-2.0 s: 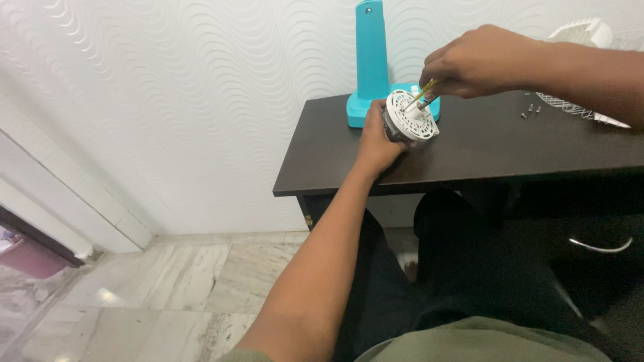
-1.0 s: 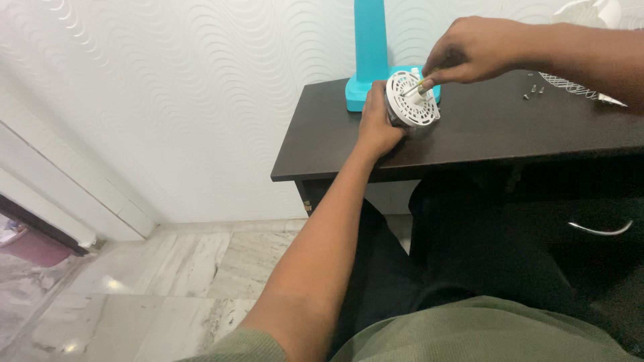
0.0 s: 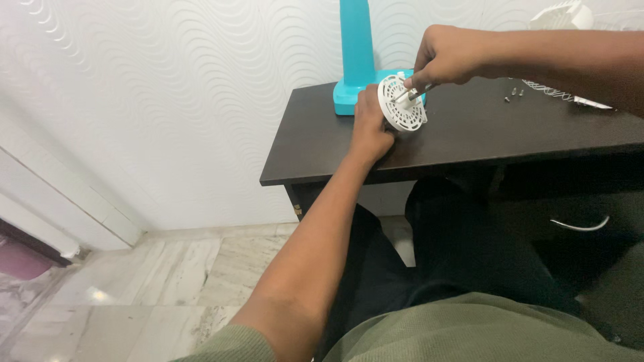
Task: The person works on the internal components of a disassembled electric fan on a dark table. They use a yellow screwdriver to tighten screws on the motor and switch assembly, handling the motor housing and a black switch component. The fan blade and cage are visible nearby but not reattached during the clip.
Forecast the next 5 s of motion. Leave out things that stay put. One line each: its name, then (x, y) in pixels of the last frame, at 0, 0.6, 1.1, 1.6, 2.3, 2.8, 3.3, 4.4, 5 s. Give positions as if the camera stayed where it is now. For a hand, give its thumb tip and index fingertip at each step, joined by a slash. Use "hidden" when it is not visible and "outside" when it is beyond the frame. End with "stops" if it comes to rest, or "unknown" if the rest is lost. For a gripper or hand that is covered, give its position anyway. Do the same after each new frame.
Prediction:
metal fan motor with white round plate: (399, 106) (401, 107) (388, 103) (367, 93) (390, 100) (389, 97) (401, 106) (403, 98) (407, 101)
yellow screwdriver: (414, 87) (425, 95) (477, 88) (489, 109) (496, 110) stops
black gearbox switch with white knob: hidden hidden hidden hidden hidden hidden hidden (459, 97) (475, 79)
left hand: (390, 128)/(386, 90) (396, 128)/(391, 92) (399, 126)/(369, 90) (382, 96)/(355, 86) (402, 108)/(375, 88) (397, 99)/(367, 98) (410, 109)/(379, 106) (347, 98)/(358, 53) (385, 128)/(418, 86)
right hand: (412, 88)/(424, 89) (419, 93)/(430, 102) (473, 92)/(482, 92) (476, 118)/(480, 103) (517, 86)/(525, 73) unknown

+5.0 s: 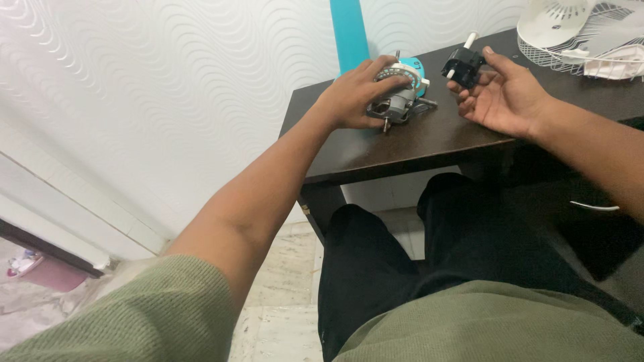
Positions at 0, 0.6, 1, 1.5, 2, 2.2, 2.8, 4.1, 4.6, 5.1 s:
metal fan motor with white round plate: (399, 95) (399, 105) (405, 99) (411, 96) (413, 95) (410, 97) (410, 94) (408, 92) (398, 97) (395, 93)
black gearbox switch with white knob: (463, 66) (467, 61) (466, 62) (467, 64) (474, 155) (419, 252) (412, 244) (435, 63) (413, 81) (401, 77)
left hand: (380, 123)/(408, 79) (405, 111)/(395, 82) (417, 98)/(400, 80) (428, 104)/(398, 72) (422, 118)/(397, 72) (418, 122)/(394, 77) (420, 119)/(395, 75) (416, 116)/(392, 73) (418, 114)/(386, 75) (419, 105)/(381, 77)
right hand: (484, 48)/(459, 71) (490, 43)/(461, 65) (487, 45)/(461, 67) (492, 48)/(466, 67) (484, 60)/(476, 66) (490, 59)/(475, 72) (424, 265)/(396, 232) (444, 80)/(439, 48) (426, 100)/(404, 64) (430, 72)/(390, 57)

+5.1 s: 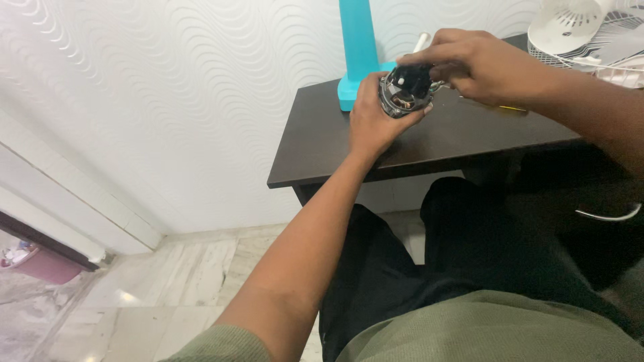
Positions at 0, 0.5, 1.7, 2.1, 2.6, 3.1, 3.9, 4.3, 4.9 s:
metal fan motor with white round plate: (404, 96) (408, 100) (400, 97) (400, 96) (402, 98) (400, 97) (397, 94) (404, 76) (413, 77)
black gearbox switch with white knob: (412, 79) (426, 87) (404, 66) (405, 64) (411, 72) (401, 79) (408, 76) (404, 53) (424, 37)
left hand: (428, 109)/(390, 79) (422, 120)/(394, 82) (422, 108)/(388, 78) (424, 108)/(388, 78) (424, 111)/(392, 80) (422, 110)/(388, 78) (422, 107)/(381, 81) (428, 82)/(376, 80) (425, 88)/(380, 82)
right hand: (441, 75)/(402, 59) (445, 97)/(429, 64) (420, 75)/(403, 45) (421, 77)/(407, 43) (434, 66)/(401, 52) (422, 76)/(403, 56) (426, 90)/(413, 50) (396, 107)/(400, 32) (426, 74)/(412, 19)

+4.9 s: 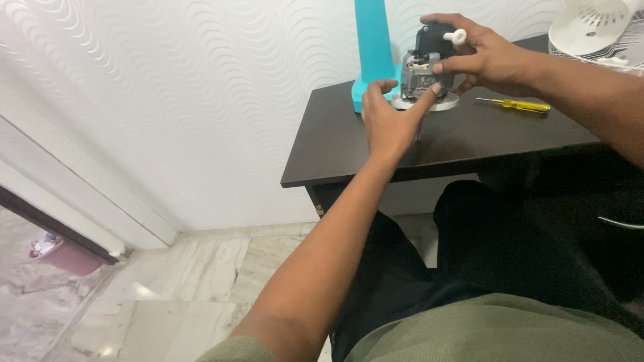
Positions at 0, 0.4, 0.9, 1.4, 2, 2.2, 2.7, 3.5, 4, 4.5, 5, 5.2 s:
metal fan motor with white round plate: (424, 80) (418, 91) (402, 94) (425, 97) (429, 107) (432, 103) (436, 101) (435, 101) (432, 93) (431, 96) (436, 101) (436, 103)
black gearbox switch with white knob: (435, 40) (425, 48) (389, 69) (425, 61) (419, 90) (419, 79) (434, 69) (431, 70) (429, 61) (424, 63) (429, 73) (428, 74)
left hand: (436, 92)/(390, 85) (425, 99)/(396, 79) (430, 106)/(376, 95) (437, 121)/(388, 102) (431, 94)/(423, 57) (424, 87)/(418, 51) (424, 79)/(422, 50) (435, 92)/(416, 50) (445, 111)/(412, 63) (451, 109)/(387, 37) (459, 114)/(417, 42) (461, 113)/(419, 43)
right hand: (437, 77)/(423, 22) (445, 86)/(415, 23) (408, 116)/(415, 65) (431, 120)/(432, 64) (443, 129)/(422, 78) (446, 123)/(426, 77) (451, 119)/(430, 75) (452, 114)/(428, 73) (445, 110)/(423, 68) (445, 85)/(430, 41) (451, 84)/(431, 50) (448, 85)/(431, 46)

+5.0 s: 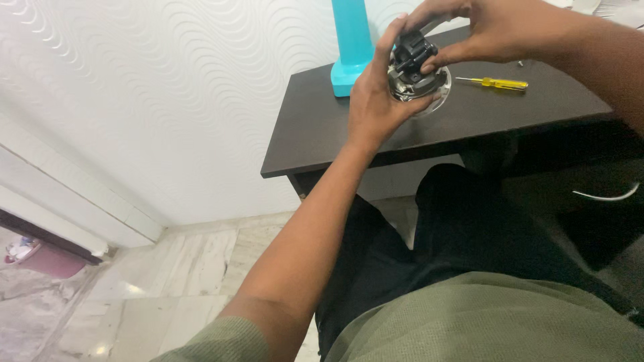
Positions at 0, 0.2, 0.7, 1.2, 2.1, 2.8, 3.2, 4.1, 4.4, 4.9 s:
metal fan motor with white round plate: (420, 82) (420, 85) (424, 85) (402, 88) (391, 81) stops
black gearbox switch with white knob: (413, 54) (411, 55) (419, 52) (402, 57) (389, 48) stops
small metal screw: hidden hidden hidden (519, 66) (519, 66) hidden hidden (538, 69) (531, 62) (428, 55)
left hand: (444, 96)/(397, 20) (445, 95)/(400, 21) (439, 97)/(414, 30) (416, 100)/(398, 32) (407, 90)/(385, 22) (406, 89)/(382, 22) stops
right hand: (435, 65)/(414, 29) (432, 66)/(413, 25) (436, 68)/(420, 12) (539, 21)/(542, 9) (550, 51)/(547, 37) (535, 72)/(534, 61) (548, 80)/(558, 71) (547, 75)/(551, 71) (541, 69)/(542, 66) (439, 61)/(438, 52)

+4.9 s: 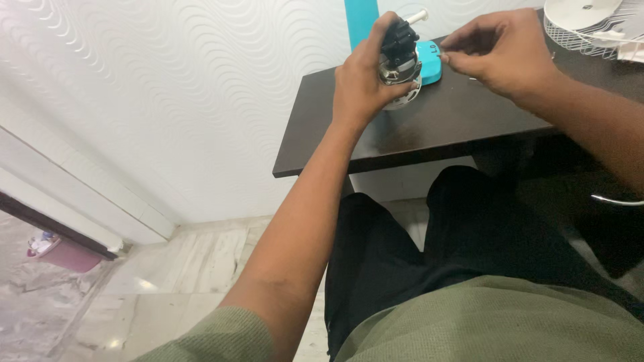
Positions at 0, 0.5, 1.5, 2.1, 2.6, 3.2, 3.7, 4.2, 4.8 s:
yellow screwdriver: (513, 83) (513, 83) (513, 83) (513, 83) (513, 83) (513, 83) (513, 83) (513, 83) (497, 73)
small metal screw: (441, 51) (422, 53) (416, 53) (414, 53) hidden hidden hidden hidden hidden
left hand: (417, 86)/(392, 14) (419, 85)/(395, 12) (420, 87)/(401, 12) (418, 85)/(400, 11) (418, 79)/(394, 11) (411, 73)/(389, 12) (415, 75)/(391, 14) (415, 77)/(393, 15) (418, 82)/(392, 10)
right hand: (451, 57)/(450, 48) (427, 53)/(429, 50) (425, 56)/(424, 53) (420, 60)/(420, 54) (416, 64)/(420, 51) (400, 64)/(425, 32) (401, 65)/(421, 33) (401, 71)/(425, 26) (518, 78)/(523, 66)

